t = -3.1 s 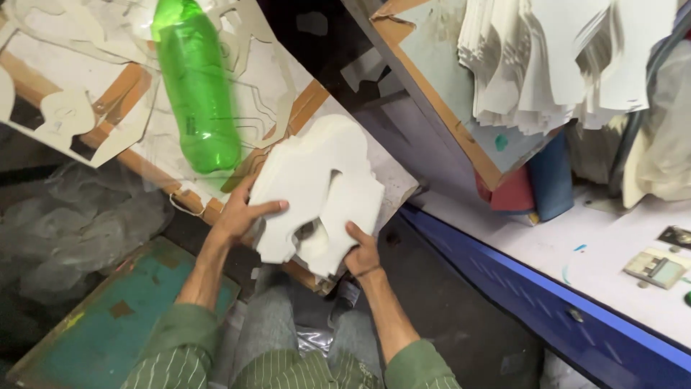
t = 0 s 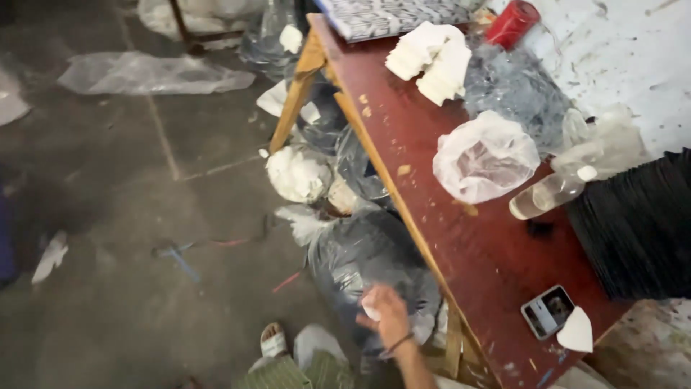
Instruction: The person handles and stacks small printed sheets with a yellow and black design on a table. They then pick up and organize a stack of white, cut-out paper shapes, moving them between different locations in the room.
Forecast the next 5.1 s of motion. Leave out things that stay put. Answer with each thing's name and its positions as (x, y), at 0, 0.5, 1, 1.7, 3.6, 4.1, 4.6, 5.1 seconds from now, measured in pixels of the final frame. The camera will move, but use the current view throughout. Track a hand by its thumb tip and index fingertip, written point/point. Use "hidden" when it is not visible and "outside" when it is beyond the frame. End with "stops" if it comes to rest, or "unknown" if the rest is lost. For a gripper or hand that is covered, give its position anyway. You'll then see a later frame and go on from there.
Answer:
stack of white cut-out shapes: (431, 59) (455, 87) (422, 22) (373, 29) outside hidden hidden hidden
right hand: (380, 297)/(375, 291) (485, 127)/(470, 136) (445, 71)/(442, 82) (347, 85)/(350, 109) outside unknown

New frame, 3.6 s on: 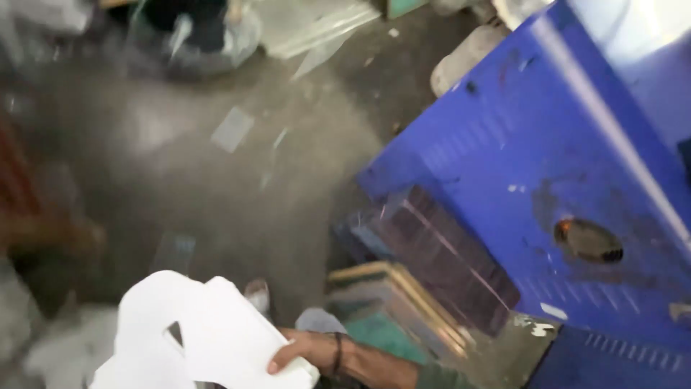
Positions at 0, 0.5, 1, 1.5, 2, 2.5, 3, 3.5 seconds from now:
stack of white cut-out shapes: (197, 344) (346, 120) (433, 50) (475, 21) (480, 13) (504, 51) (514, 68) outside
right hand: (274, 367)/(252, 357) (384, 162)/(358, 161) (466, 76)/(440, 82) (504, 47)/(476, 61) (500, 40)/(481, 53) (491, 112)/(476, 121) (512, 115)/(501, 129) (497, 29)/(486, 33)

